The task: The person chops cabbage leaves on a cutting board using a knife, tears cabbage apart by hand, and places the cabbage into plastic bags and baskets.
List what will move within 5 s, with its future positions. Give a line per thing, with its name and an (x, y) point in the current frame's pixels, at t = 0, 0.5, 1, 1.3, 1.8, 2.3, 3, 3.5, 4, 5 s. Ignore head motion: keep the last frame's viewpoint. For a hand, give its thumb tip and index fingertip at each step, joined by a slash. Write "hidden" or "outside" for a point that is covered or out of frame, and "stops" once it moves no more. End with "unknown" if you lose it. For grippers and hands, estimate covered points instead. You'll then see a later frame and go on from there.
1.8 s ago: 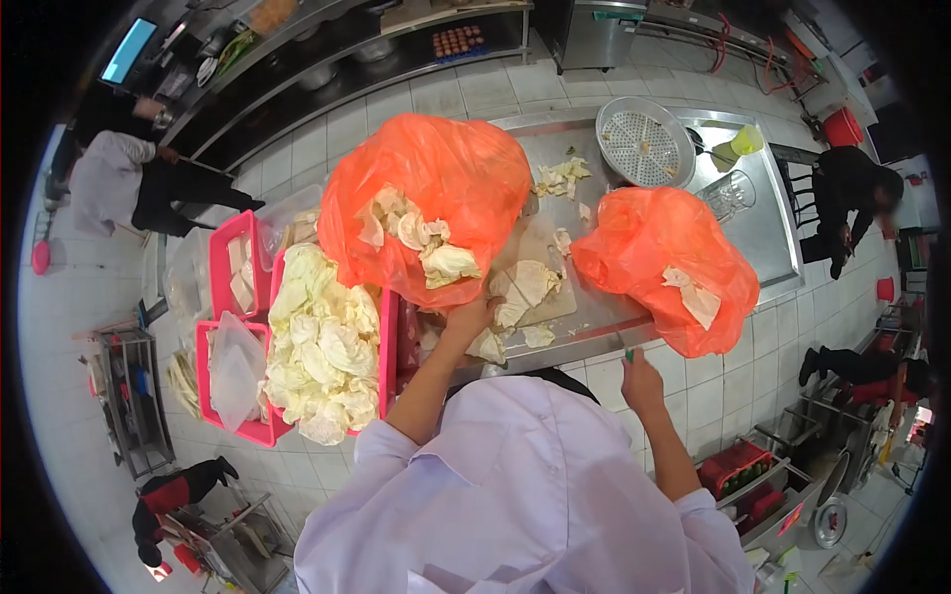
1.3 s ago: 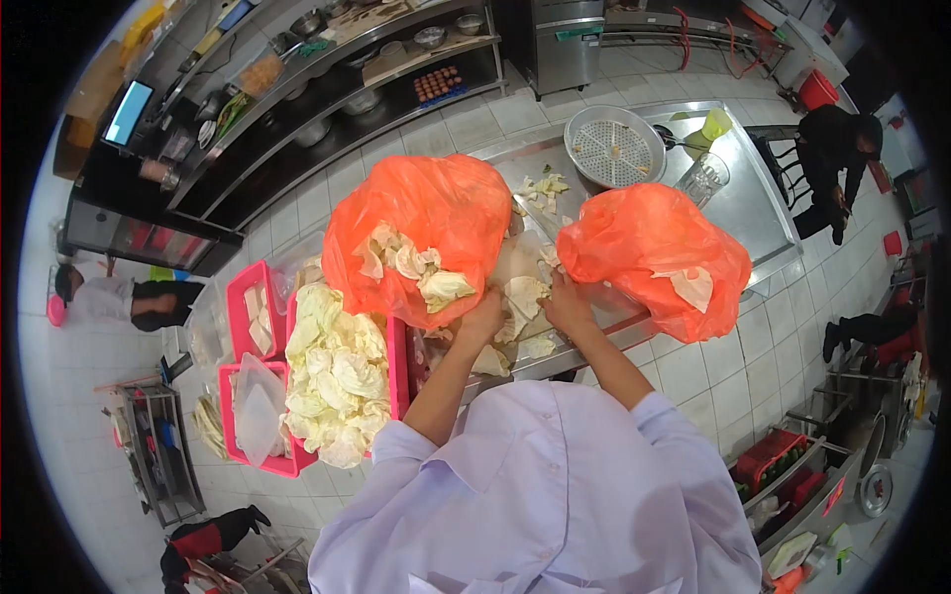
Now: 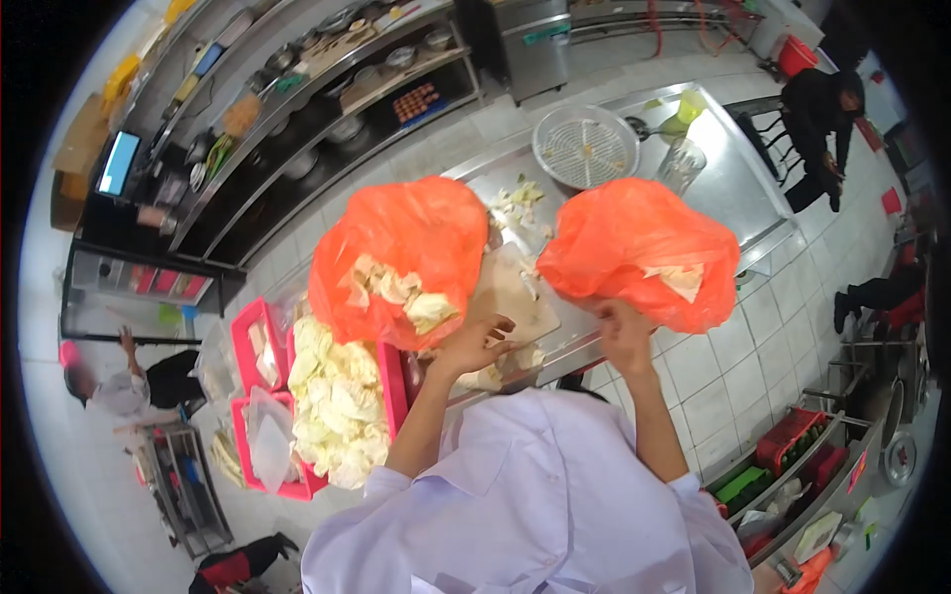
green-handled knife: (520, 245) (525, 240) (552, 277) (562, 296) (557, 309) (518, 321) (553, 349) (581, 318) (538, 312) (530, 325)
stack of cabbage leaf pieces: (484, 376) (465, 368) (527, 313) (529, 313) (519, 292) (521, 295) (502, 306) (521, 291) (527, 304) (532, 310)
left hand: (511, 357)/(506, 324) (465, 379)/(456, 369) (525, 357)/(521, 324) (510, 316)/(493, 313) (505, 305)/(499, 304) (500, 307)/(501, 311) (489, 311)/(485, 309) (521, 325)/(507, 295) stops
right hand: (613, 319)/(605, 305) (562, 274)/(561, 244) (563, 309)/(570, 299) (576, 328)/(582, 331) (569, 343)/(574, 334) (538, 355)/(548, 351) (589, 378)/(596, 370) (604, 353)/(608, 356) (552, 353)/(560, 348) (549, 374)/(559, 369)

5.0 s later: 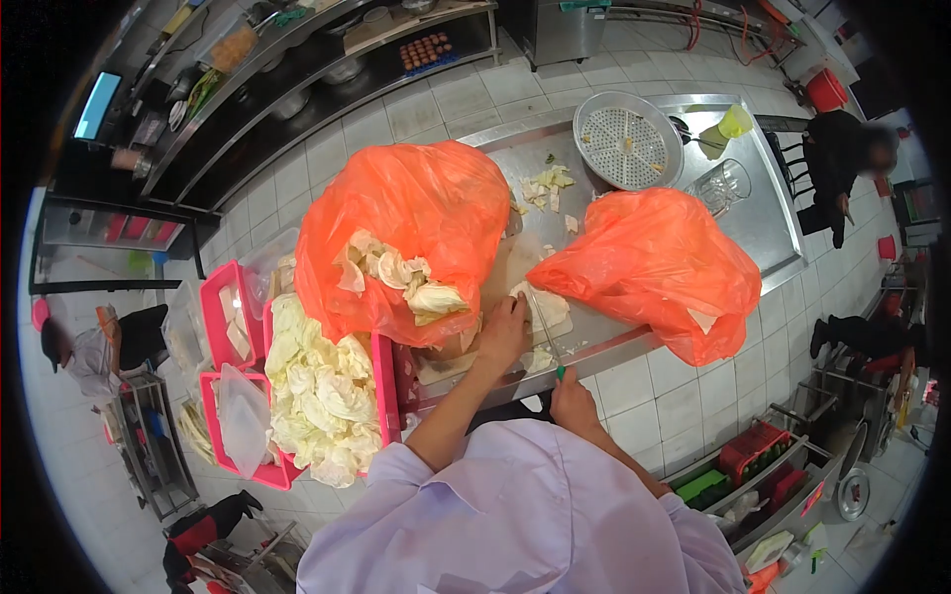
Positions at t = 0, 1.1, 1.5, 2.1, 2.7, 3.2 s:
green-handled knife: (545, 331) (543, 327) (537, 312) (534, 311) (584, 401) (553, 228)
stack of cabbage leaf pieces: (542, 307) (542, 310) (543, 308) (541, 307) (542, 309) (532, 326)
right hand: (556, 383)/(567, 377) (553, 372)/(563, 369) (545, 353)/(555, 347) (544, 352)/(554, 346) (605, 441)/(616, 437) (566, 325)/(577, 299)

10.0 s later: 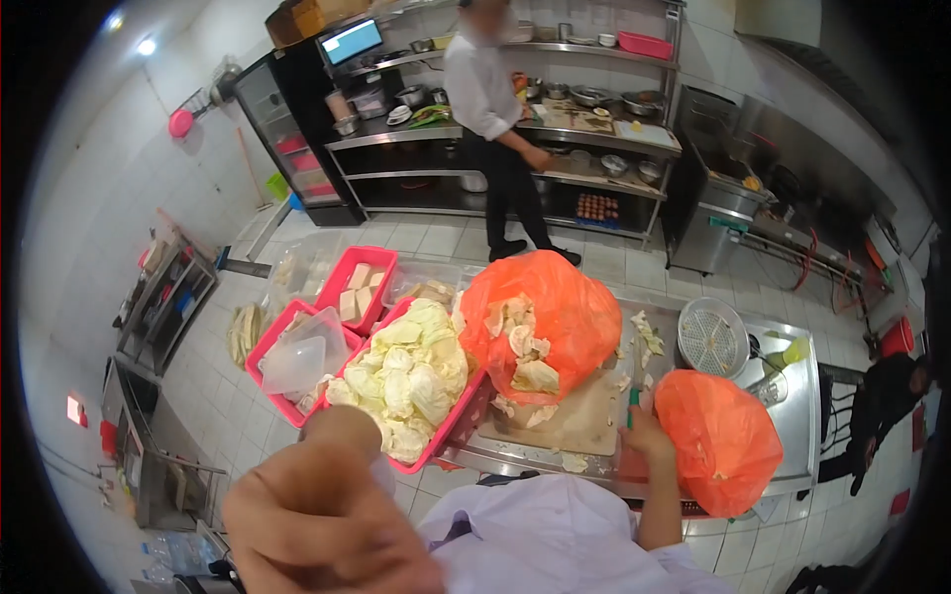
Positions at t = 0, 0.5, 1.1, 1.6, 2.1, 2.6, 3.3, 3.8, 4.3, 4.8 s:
green-handled knife: (635, 380) (636, 379) (633, 382) (630, 377) (630, 376) (626, 380) (623, 380) (621, 385) (621, 391) (608, 401)
large pale cabbage leaf: hidden hidden hidden hidden hidden hidden hidden (380, 415) (370, 405) (418, 391)
left hand: outside (445, 403)/(440, 384) (424, 404)/(398, 381) (388, 394)/(383, 386) (408, 401)/(393, 377) (381, 392)/(377, 386) (367, 379)/(360, 377) (413, 429)/(400, 407) (366, 400)/(363, 386) (429, 380)/(437, 371)
right hand: (621, 433)/(630, 414) (628, 432)/(631, 420) (628, 438)/(629, 427) (628, 437)/(629, 427) (627, 438)/(628, 428) (626, 435)/(628, 425) (628, 433)/(629, 423) (628, 434)/(629, 424) (627, 438)/(629, 429) (588, 430)/(592, 421)

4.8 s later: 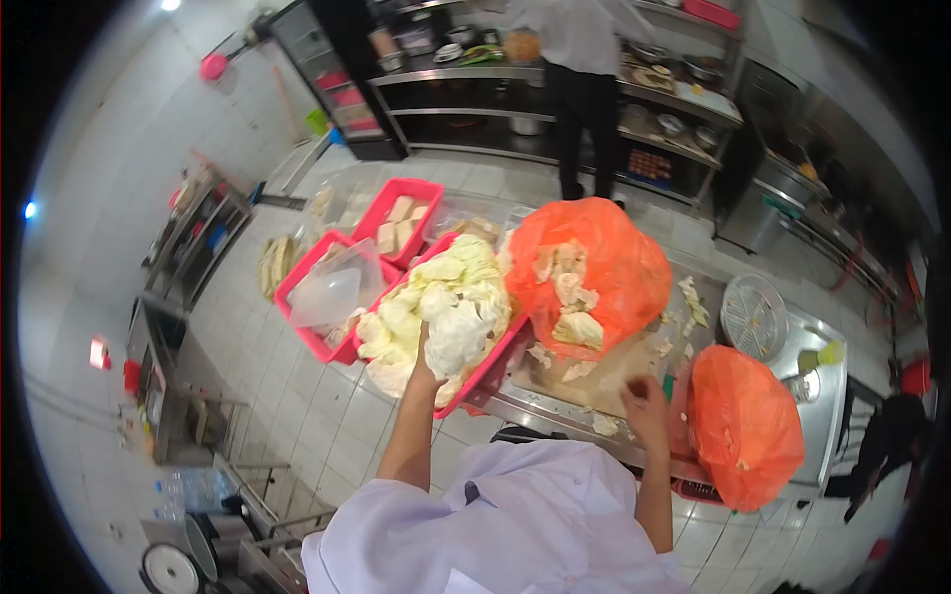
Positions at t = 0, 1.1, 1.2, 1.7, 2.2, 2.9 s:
large pale cabbage leaf: (458, 333) (544, 387) (544, 381) (544, 374) (531, 358) (546, 364)
small torn cabbage piece: hidden (604, 346) (605, 336) (588, 348) (577, 285) (569, 282)
left hand: (471, 322)/(480, 313) (542, 374)/(531, 346) (544, 364)/(537, 337) (542, 347)/(537, 333) (525, 333)/(519, 321) (550, 341)/(548, 300)
right hand: (627, 394)/(632, 386) (625, 352)/(589, 342) (627, 346)/(596, 329) (576, 349)/(582, 340) (598, 279)/(599, 266) (578, 313)/(572, 315)

